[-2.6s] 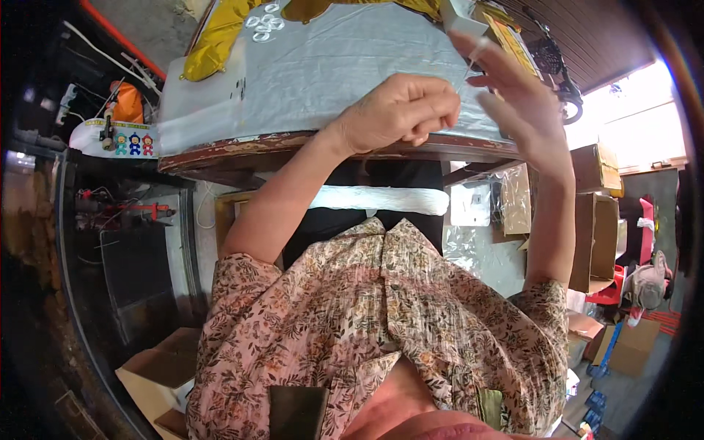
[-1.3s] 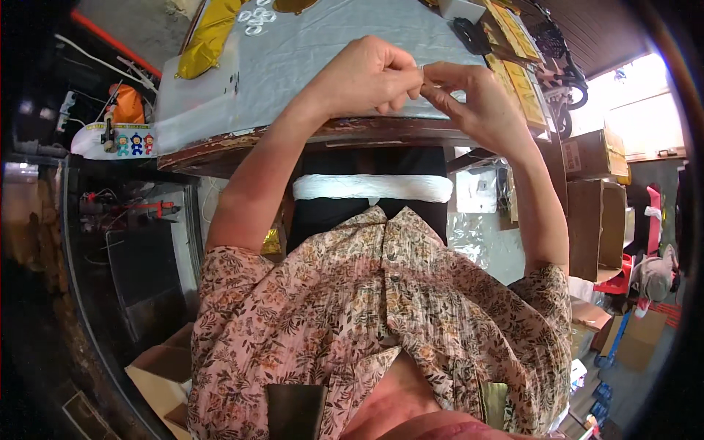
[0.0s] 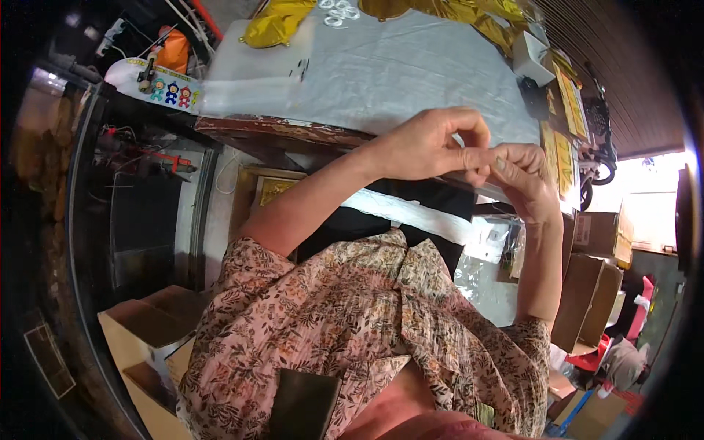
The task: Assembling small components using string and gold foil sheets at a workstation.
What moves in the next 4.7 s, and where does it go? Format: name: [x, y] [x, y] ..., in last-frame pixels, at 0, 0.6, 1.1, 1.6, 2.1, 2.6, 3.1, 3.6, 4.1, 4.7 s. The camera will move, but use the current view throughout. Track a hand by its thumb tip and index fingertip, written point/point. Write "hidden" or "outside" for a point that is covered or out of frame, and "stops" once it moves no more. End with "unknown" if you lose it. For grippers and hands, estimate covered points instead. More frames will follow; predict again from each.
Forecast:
white string coil: [488, 161] [485, 173] [461, 133] outside outside hidden hidden hidden hidden hidden
left hand: [490, 159]/[484, 152] [478, 188]/[478, 174] [440, 127]/[440, 121] outside outside [401, 190]/[405, 189] [413, 202]/[411, 198] [422, 197]/[422, 195] [425, 198]/[424, 196] [416, 197]/[423, 176]
right hand: [496, 159]/[481, 169] [492, 176]/[482, 181] [506, 151]/[495, 134] [506, 120]/[504, 110] [511, 128]/[509, 118] [469, 216]/[468, 205] [456, 226]/[458, 213] [438, 201]/[437, 200] [432, 201]/[429, 201] [449, 194]/[449, 189]

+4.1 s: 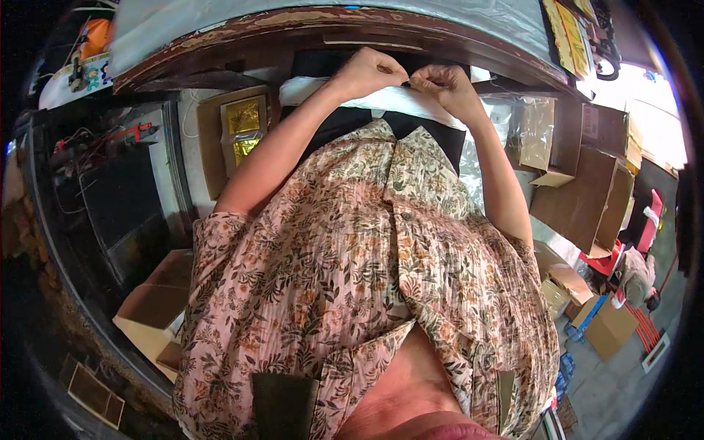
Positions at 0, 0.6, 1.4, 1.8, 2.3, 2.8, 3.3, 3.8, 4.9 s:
white string coil: [408, 82] [406, 67] [507, 37] [510, 39] [529, 66] [514, 32] [535, 65] [555, 68] hidden
left hand: [404, 80]/[403, 78] [390, 81]/[392, 49] [490, 32]/[482, 38] [509, 39]/[496, 38] [510, 56]/[507, 65] [510, 25]/[507, 44] [537, 47]/[520, 68] [550, 45]/[522, 69] outside/[525, 20]
right hand: [415, 82]/[411, 82] [438, 69]/[437, 61] [528, 39]/[518, 22] [514, 54]/[513, 37] [572, 47]/[552, 58] [536, 56]/[525, 47] [562, 93]/[547, 80] [613, 122]/[594, 86] unknown

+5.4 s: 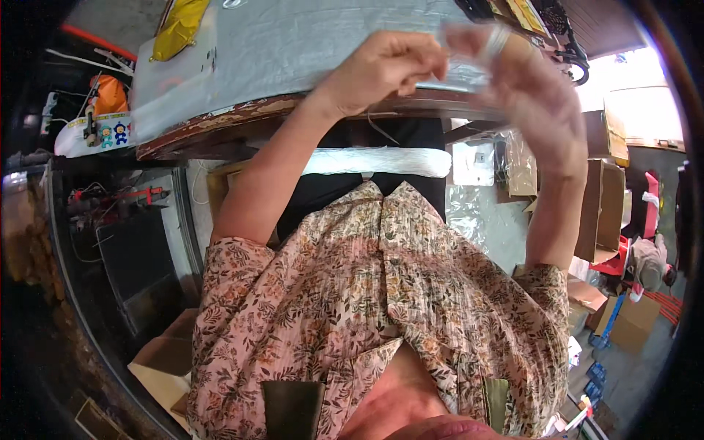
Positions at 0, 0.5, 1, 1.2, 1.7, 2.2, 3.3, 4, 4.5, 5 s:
white string coil: [495, 43] [440, 94] [436, 17] [430, 28] [403, 42] [263, 129] outside outside stops
yellow printed cardboard sheet: [522, 64] [522, 64] [522, 64] [522, 64] [522, 64] [522, 64] [522, 64] [565, 88] [566, 92] [571, 98]
left hand: [434, 52]/[439, 76] [419, 46]/[426, 70] [423, 45]/[436, 67] [421, 47]/[434, 65] [386, 43]/[400, 34] [367, 113]/[379, 92] [246, 14]/outside [535, 82]/[542, 79] [545, 81]/[548, 71] [548, 87]/[552, 78]
right hand: [495, 111]/[468, 57] [461, 109]/[439, 71] [448, 76]/[434, 29] [432, 76]/[424, 30] [413, 65]/[403, 63] [382, 109]/[371, 110] [542, 97]/[546, 87] [572, 125]/[575, 120] [521, 119]/[549, 113] [522, 117]/[550, 111]

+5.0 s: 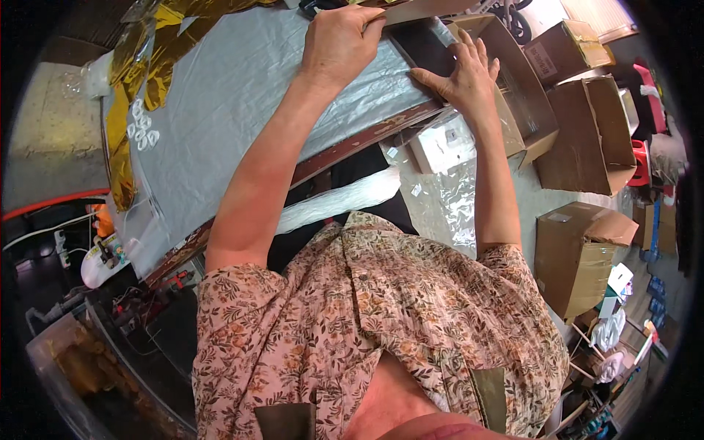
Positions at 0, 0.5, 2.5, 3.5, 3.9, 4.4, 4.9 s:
yellow printed cardboard sheet: [420, 10] [426, 12] [414, 26] stops
black plastic case: [316, 5] [316, 5] [351, 8] [406, 110] [378, 116] [408, 95] [569, 102]
small gold foil scrap: hidden hidden hidden [247, 69] [247, 69] [262, 67] hidden
left hand: [386, 23]/[386, 9] [391, 25]/[389, 12] [96, 86]/[76, 46] [363, 123]/[361, 113] [254, 82]/[235, 75] [268, 66]/[265, 65] [397, 109]/[412, 103]
right hand: [414, 76]/[452, 46] [415, 78]/[451, 46] [383, 23]/[382, 11] [441, 130]/[440, 119] [418, 137]/[416, 129] [428, 125]/[437, 108] [528, 115]/[532, 94]

